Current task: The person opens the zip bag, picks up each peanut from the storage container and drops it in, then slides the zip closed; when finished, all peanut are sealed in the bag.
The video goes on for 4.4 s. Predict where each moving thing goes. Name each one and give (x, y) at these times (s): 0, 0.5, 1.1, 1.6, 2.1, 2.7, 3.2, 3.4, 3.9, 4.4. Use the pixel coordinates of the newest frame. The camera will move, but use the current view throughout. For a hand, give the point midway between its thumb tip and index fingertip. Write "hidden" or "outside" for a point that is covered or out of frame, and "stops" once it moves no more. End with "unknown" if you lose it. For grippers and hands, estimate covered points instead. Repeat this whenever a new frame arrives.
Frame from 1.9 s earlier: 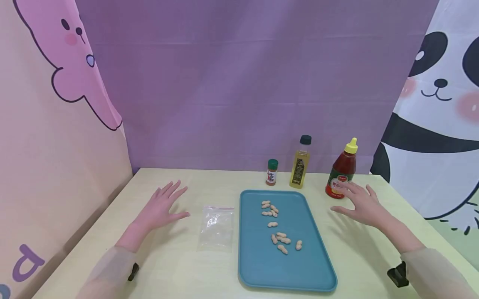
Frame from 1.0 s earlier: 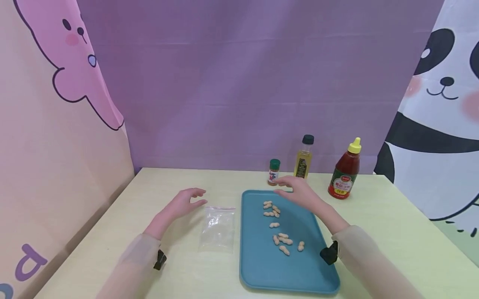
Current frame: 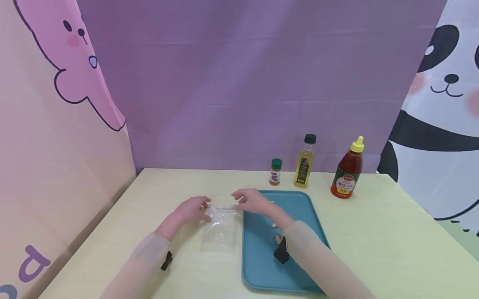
clear plastic zip bag: (220, 229) (219, 229) (211, 224) (213, 218) (218, 211) (223, 204) (221, 205) (221, 205) (219, 199) (219, 202)
left hand: (222, 207) (222, 213) (223, 194) (229, 196) (231, 196) (225, 199) (224, 195) (222, 194) (231, 188) (235, 196)
right hand: (243, 199) (238, 205) (235, 205) (236, 202) (236, 200) (243, 195) (242, 198) (243, 196) (239, 194) (238, 196)

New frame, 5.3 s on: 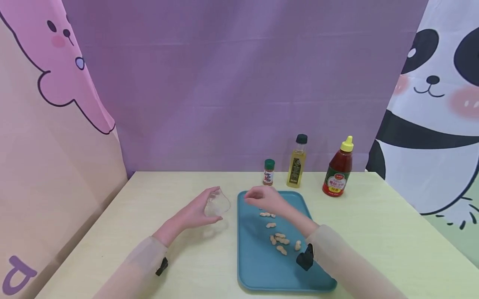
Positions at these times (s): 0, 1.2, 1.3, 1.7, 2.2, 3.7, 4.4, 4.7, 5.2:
peanut in shell: (298, 245) (298, 245) (298, 245) (298, 245) (299, 246) (275, 214) (245, 200) (237, 203) (230, 207)
right hand: (254, 198) (297, 220) (298, 225) (301, 235) (305, 240) (285, 212) (254, 200) (245, 201) (239, 204)

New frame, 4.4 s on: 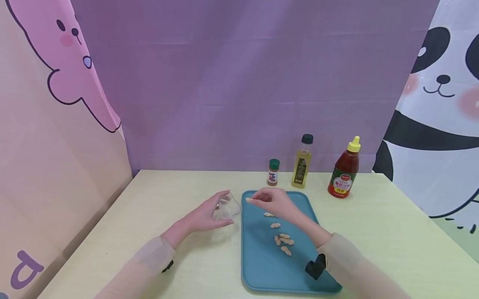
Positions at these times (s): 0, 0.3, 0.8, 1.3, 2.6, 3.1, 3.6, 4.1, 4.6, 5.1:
peanut in shell: (249, 200) (242, 202) (235, 206) hidden hidden hidden hidden hidden hidden hidden
right hand: (259, 200) (250, 201) (244, 203) (245, 201) (290, 219) (295, 232) (295, 236) (297, 238) (300, 237) (300, 230)

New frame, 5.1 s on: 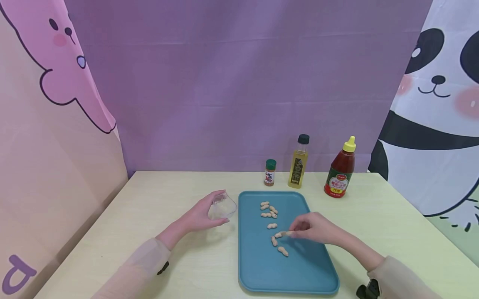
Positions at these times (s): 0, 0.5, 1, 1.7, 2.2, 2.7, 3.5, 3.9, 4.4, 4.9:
peanut in shell: (287, 233) (275, 223) (259, 211) (234, 204) hidden hidden hidden hidden hidden hidden
right hand: (297, 230) (284, 220) (269, 209) (246, 203) (244, 202) (255, 210) (287, 232) (289, 246) stops

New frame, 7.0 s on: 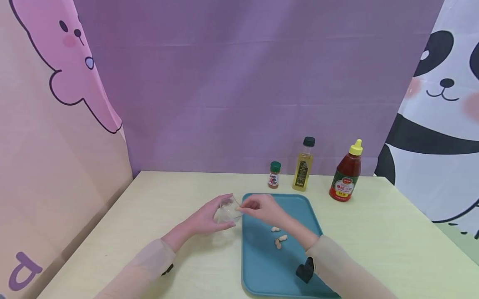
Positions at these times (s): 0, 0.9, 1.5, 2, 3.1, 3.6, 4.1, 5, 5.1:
peanut in shell: (283, 238) (283, 238) (283, 238) (283, 238) (285, 243) (287, 238) (277, 221) (244, 211) (243, 210)
right hand: (249, 207) (254, 208) (281, 220) (289, 231) (293, 239) (296, 234) (286, 219) (253, 208) (252, 209)

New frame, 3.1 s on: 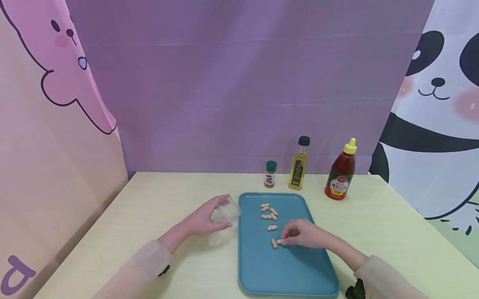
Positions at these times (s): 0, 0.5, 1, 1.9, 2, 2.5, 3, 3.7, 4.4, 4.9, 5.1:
peanut in shell: (281, 242) (283, 237) (273, 220) (240, 210) (238, 210) (236, 212) hidden hidden hidden hidden hidden
right hand: (289, 237) (291, 233) (281, 218) (249, 207) (248, 208) (246, 208) (250, 209) (273, 223) (280, 239) stops

